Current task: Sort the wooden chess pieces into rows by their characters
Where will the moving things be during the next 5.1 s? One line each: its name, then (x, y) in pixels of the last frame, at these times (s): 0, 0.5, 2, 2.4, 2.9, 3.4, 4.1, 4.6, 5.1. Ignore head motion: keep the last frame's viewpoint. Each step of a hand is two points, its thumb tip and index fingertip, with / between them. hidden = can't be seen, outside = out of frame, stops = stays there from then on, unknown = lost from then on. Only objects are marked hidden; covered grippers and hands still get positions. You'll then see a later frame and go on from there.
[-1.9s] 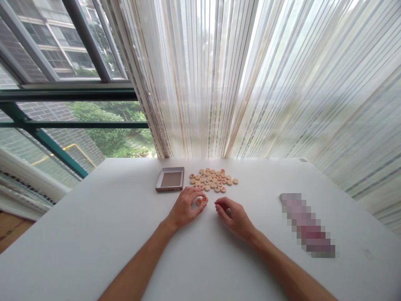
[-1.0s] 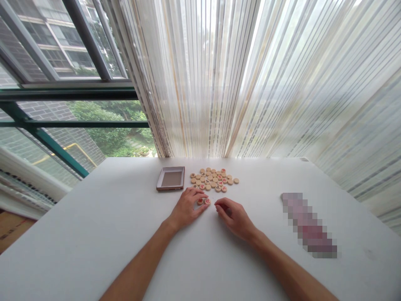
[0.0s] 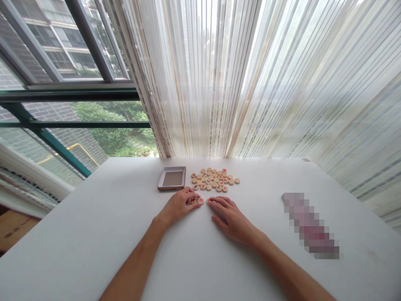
round wooden chess piece with red character: (224, 189) hidden (220, 202) (215, 209) (213, 209) (214, 208) (214, 208) (214, 208) (213, 212)
left hand: (201, 203)/(202, 198) (202, 204)/(201, 197) (207, 207)/(206, 204) (214, 212)/(213, 207) (212, 208)/(213, 206) (214, 212)/(214, 205) (214, 212)/(214, 205) (214, 215)/(214, 206) (214, 218)/(215, 212)
right hand: (215, 217)/(207, 202) (224, 201)/(220, 189) (222, 206)/(218, 199) (216, 214)/(215, 210) (217, 215)/(214, 210) (217, 213)/(216, 208) (218, 212)/(215, 208) (217, 212)/(215, 208) (215, 212)/(217, 213)

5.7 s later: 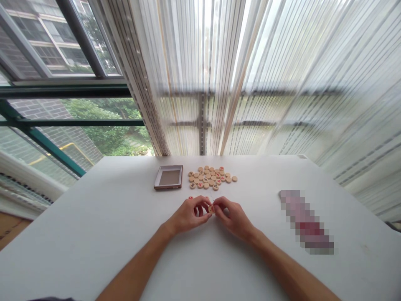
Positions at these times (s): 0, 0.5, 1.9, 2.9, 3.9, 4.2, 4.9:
right hand: (216, 208)/(214, 209) (215, 212)/(212, 206) (212, 216)/(211, 211) (215, 209)/(211, 203) (213, 210)/(214, 211) (214, 208)/(214, 210) (215, 212)/(212, 206)

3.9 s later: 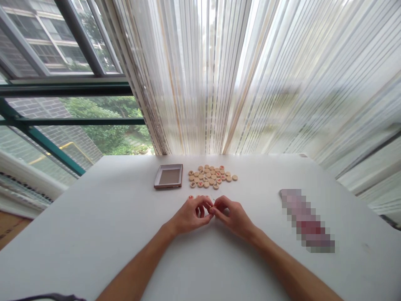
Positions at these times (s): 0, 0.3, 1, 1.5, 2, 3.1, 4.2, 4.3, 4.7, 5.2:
left hand: (212, 217)/(213, 209) (212, 216)/(212, 208) (213, 211)/(212, 203) (213, 211)/(210, 205) (212, 206)/(209, 206) (213, 213)/(212, 204) (212, 213)/(212, 204) (212, 212)/(212, 203) (212, 210)/(212, 203) (209, 206)/(209, 200)

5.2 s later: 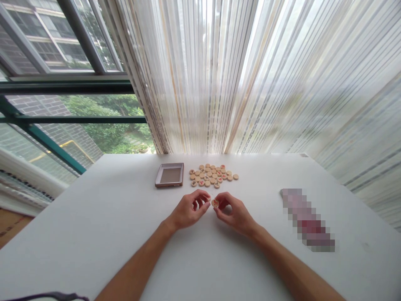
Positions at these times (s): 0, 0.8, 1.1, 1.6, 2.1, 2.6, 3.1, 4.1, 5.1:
round wooden chess piece with red character: (215, 203) (221, 197) (219, 201) (218, 199) (217, 200) (216, 198) (216, 199) (216, 199) hidden
round wooden chess piece with black character: (217, 185) (217, 185) (217, 185) (217, 185) (217, 185) (217, 185) (217, 185) (223, 190) (214, 202)
left hand: (210, 204)/(210, 199) (204, 200)/(208, 194) (205, 202)/(208, 194) (205, 202)/(207, 194) (206, 202)/(210, 198) (206, 202)/(211, 198) (208, 206)/(215, 198) (201, 192)/(202, 188) (214, 205)/(213, 200)
right hand: (217, 209)/(217, 203) (222, 201)/(222, 197) (221, 202)/(221, 200) (220, 202)/(220, 199) (220, 201)/(218, 199) (220, 199)/(216, 195) (231, 197)/(217, 187) (225, 194)/(223, 188) (216, 207)/(215, 203)

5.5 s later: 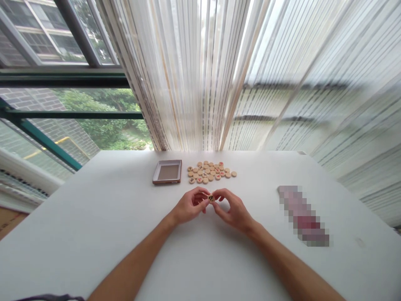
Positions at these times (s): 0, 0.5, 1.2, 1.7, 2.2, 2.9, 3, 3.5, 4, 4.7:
left hand: (211, 201)/(210, 196) (212, 202)/(209, 198) (210, 199)/(210, 197) (211, 202)/(210, 196) (212, 200)/(208, 197) (211, 200)/(209, 198) (211, 200)/(209, 198) (209, 195)/(210, 198) (212, 200)/(210, 196) (214, 208)/(213, 200)

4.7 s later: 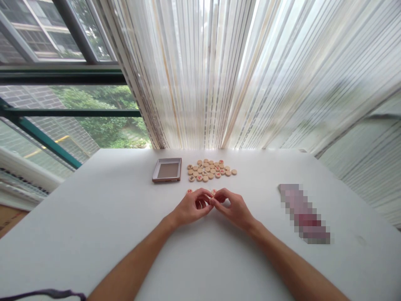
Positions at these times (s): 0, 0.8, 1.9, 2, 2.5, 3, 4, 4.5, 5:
round wooden chess piece with black character: (211, 200) (211, 198) (209, 202) (209, 202) (209, 199) (211, 196) (209, 200) (193, 187) (186, 200)
left hand: (214, 206)/(213, 198) (211, 204)/(211, 195) (212, 201)/(208, 199) (212, 200)/(209, 199) (208, 195)/(209, 196) (211, 201)/(209, 194) (209, 197)/(209, 197) (196, 186)/(194, 185) (190, 199)/(186, 197)
right hand: (213, 200)/(215, 201) (216, 202)/(212, 196) (210, 207)/(209, 202) (210, 207)/(209, 201) (212, 206)/(210, 199) (212, 202)/(212, 196) (211, 205)/(210, 199) (216, 198)/(213, 194) (221, 191)/(219, 187)

